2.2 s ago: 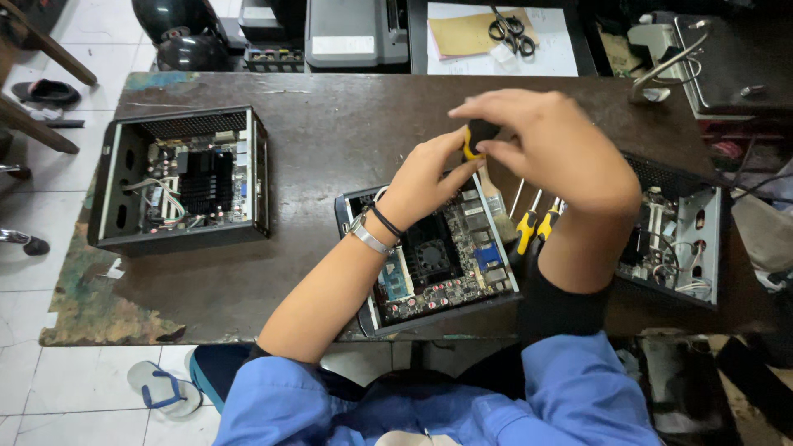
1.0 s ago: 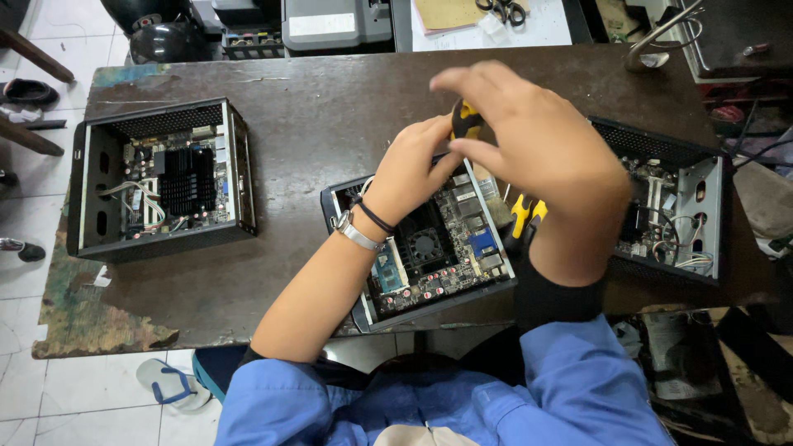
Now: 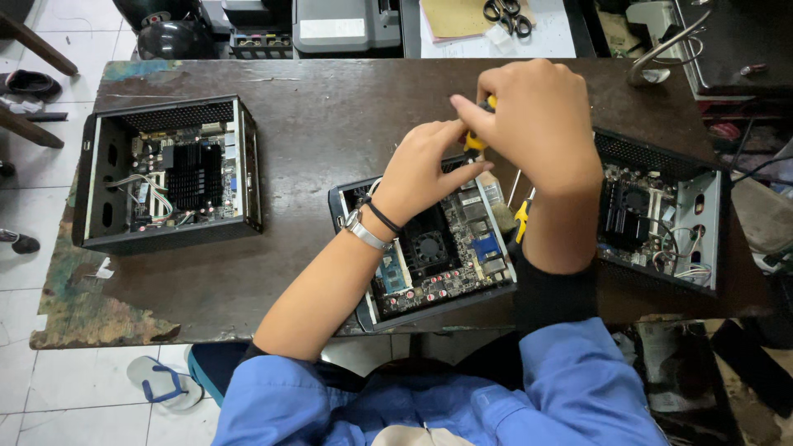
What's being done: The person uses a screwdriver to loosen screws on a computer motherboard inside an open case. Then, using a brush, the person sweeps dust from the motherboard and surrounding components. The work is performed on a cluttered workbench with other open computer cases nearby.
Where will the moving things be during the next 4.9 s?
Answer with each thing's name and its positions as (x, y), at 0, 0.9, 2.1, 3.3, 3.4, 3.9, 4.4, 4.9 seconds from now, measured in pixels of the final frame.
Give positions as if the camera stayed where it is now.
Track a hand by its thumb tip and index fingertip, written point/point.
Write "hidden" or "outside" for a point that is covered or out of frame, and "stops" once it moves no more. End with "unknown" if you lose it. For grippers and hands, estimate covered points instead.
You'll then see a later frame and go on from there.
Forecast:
left hand: (490, 165)/(474, 140) (481, 160)/(479, 131) (476, 158)/(476, 133) (485, 164)/(479, 138) (487, 163)/(465, 151) (482, 159)/(474, 152) (471, 158)/(469, 144) (489, 165)/(485, 130)
right hand: (458, 101)/(489, 115) (476, 141)/(499, 95) (468, 145)/(475, 112) (475, 145)/(480, 120) (464, 127)/(497, 115) (477, 148)/(478, 118) (462, 153)/(464, 83) (473, 120)/(528, 118)

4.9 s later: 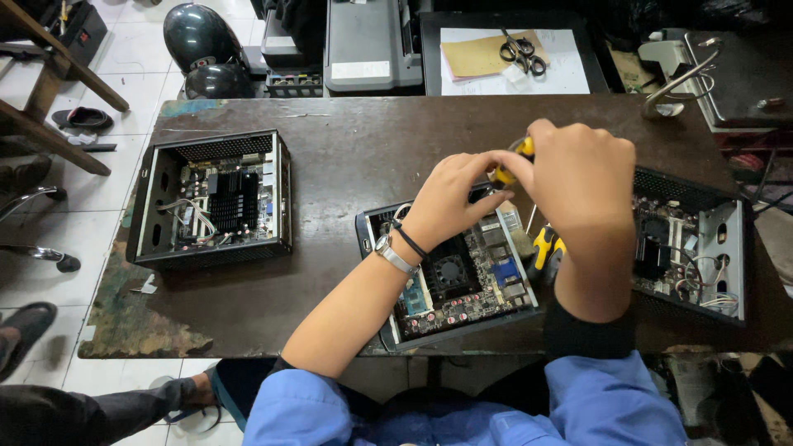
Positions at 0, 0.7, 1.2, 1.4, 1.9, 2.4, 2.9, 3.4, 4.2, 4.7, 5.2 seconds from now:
large yellow and black screwdriver: (508, 166) (498, 164) (495, 162) (517, 160) (495, 175) (498, 167) (507, 168) (530, 158) (631, 163) (551, 160) (481, 162)
left hand: (508, 195)/(504, 163) (503, 192)/(497, 163) (494, 189)/(492, 163) (501, 191)/(502, 144) (482, 198)/(487, 183) (503, 195)/(490, 173) (502, 195)/(500, 153) (494, 188)/(493, 156) (414, 205)/(425, 206) (412, 202)/(424, 204) (414, 198)/(424, 202)
right hand: (493, 154)/(545, 152) (499, 165)/(502, 138) (495, 177)/(486, 142) (522, 161)/(528, 134) (482, 200)/(465, 131) (473, 154)/(515, 154) (500, 170)/(514, 150) (526, 134)/(559, 117) (657, 133)/(671, 115) (579, 145)/(591, 110) (483, 157)/(482, 131)

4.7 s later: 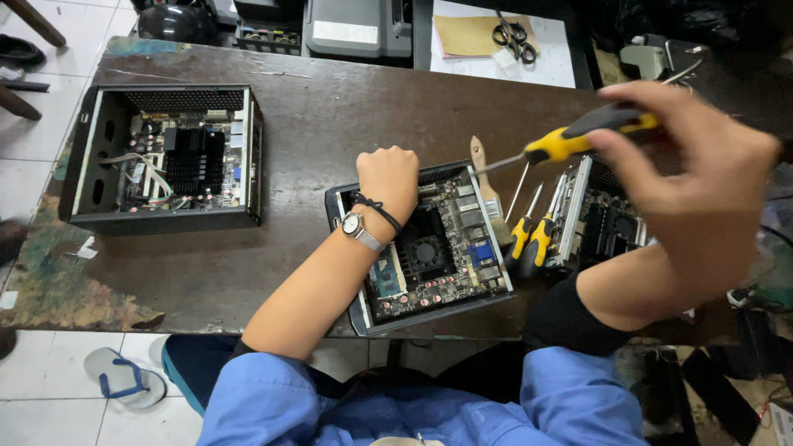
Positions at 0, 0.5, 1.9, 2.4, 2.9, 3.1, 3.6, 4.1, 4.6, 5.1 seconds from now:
large yellow and black screwdriver: (560, 144) (484, 139) (488, 132) (492, 128) (489, 134) (488, 136) (485, 136) (484, 135) (484, 136) (495, 144)
left hand: (396, 178)/(408, 182) (397, 174)/(407, 179) (399, 180)/(410, 186) (398, 180)/(410, 187) (397, 181)/(409, 187) (398, 179)/(409, 185) (397, 181)/(410, 186) (396, 182)/(409, 190) (482, 158)/(475, 129) (495, 192)/(500, 166)
right hand: (591, 130)/(611, 94) (486, 134)/(488, 106) (494, 116)/(498, 93) (499, 112)/(504, 91) (495, 123)/(498, 95) (495, 125)/(498, 95) (493, 124)/(496, 95) (489, 126)/(493, 98) (478, 110)/(515, 109) (486, 95)/(533, 130)

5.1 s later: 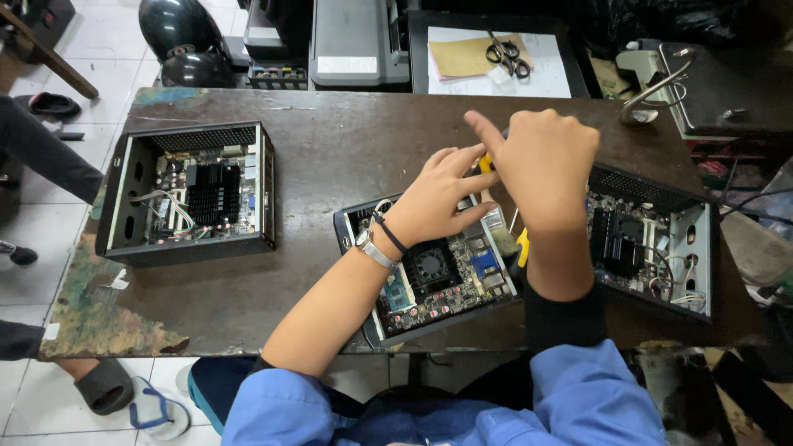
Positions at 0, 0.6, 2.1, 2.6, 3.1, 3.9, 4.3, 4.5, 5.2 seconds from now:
large yellow and black screwdriver: (487, 161) (495, 151) (504, 155) (490, 156) (489, 155) (496, 149) (494, 167) (497, 165) (479, 159)
left hand: (493, 206)/(496, 181) (491, 201)/(511, 167) (487, 199)/(502, 187) (489, 204)/(500, 179) (489, 199)/(501, 174) (494, 185)/(486, 154) (482, 191)/(482, 163) (479, 190)/(479, 163) (475, 184)/(473, 151)
right hand: (473, 117)/(523, 146) (511, 150)/(493, 121) (506, 152)/(486, 121) (487, 128)/(489, 133) (491, 120)/(504, 126) (487, 127)/(528, 126) (489, 135)/(522, 148) (488, 140)/(528, 151) (459, 129)/(508, 144)

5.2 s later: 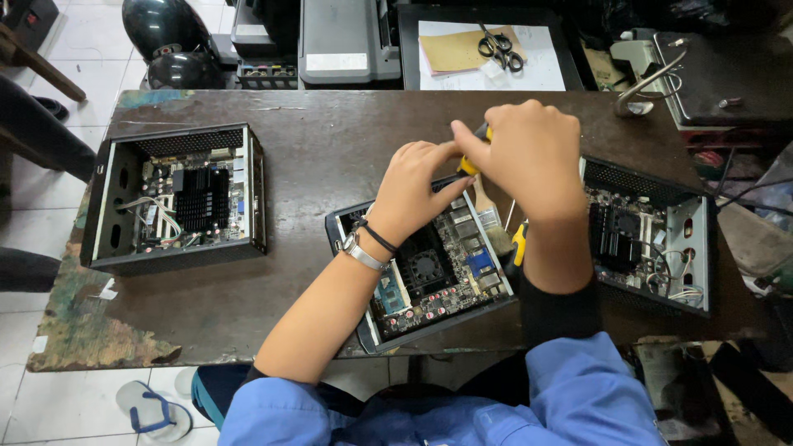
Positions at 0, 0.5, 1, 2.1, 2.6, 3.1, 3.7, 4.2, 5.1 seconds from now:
large yellow and black screwdriver: (471, 159) (479, 143) (476, 155) (474, 157) (481, 158) (478, 164) (473, 159) (478, 165) (476, 153)
left hand: (467, 184)/(464, 151) (469, 178)/(456, 166) (472, 181)/(468, 152) (466, 183)/(464, 162) (476, 186)/(469, 158) (475, 189)/(472, 155) (475, 184)/(466, 159) (475, 189)/(472, 157) (476, 188)/(459, 166)
right hand: (449, 129)/(500, 142) (458, 154)/(481, 119) (476, 157)/(473, 127) (466, 177)/(467, 120) (479, 161)/(491, 137) (464, 118)/(505, 146) (472, 164)/(468, 137) (471, 132)/(521, 148) (451, 139)/(507, 143)

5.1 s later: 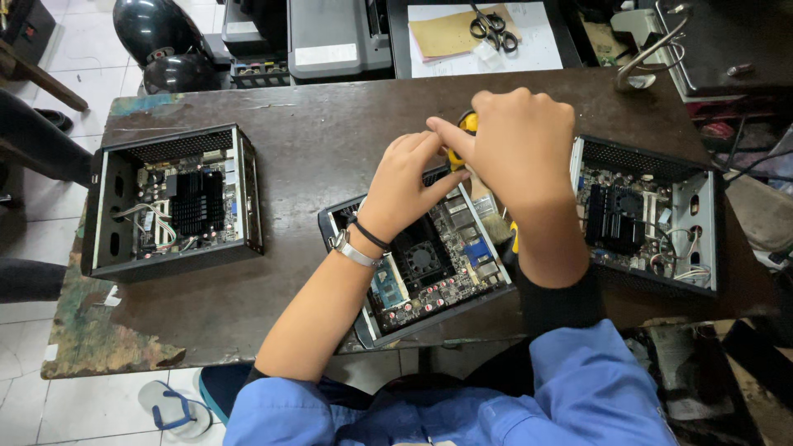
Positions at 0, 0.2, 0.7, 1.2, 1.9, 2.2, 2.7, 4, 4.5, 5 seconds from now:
large yellow and black screwdriver: (461, 141) (463, 144) (455, 144) (563, 89) (513, 145) (510, 148) hidden (512, 162) stops
wooden-handled paintbrush: (486, 207) (486, 207) (486, 207) (486, 207) (486, 207) (486, 207) (489, 141) (456, 191) (440, 240) (442, 203)
left hand: (465, 177)/(446, 155) (461, 177)/(446, 161) (461, 180)/(455, 126) (446, 197)/(430, 149) (423, 193)/(428, 158) (418, 193)/(428, 158) (381, 211)/(374, 194) (344, 217)/(366, 179) stops
right hand: (433, 128)/(492, 129) (441, 147)/(489, 140) (445, 159)/(466, 127) (570, 87)/(600, 58) (528, 172)/(533, 147) (511, 162)/(529, 144) (468, 135)/(495, 126) (438, 163)/(453, 180) (415, 231)/(437, 234) (424, 188)/(446, 199)

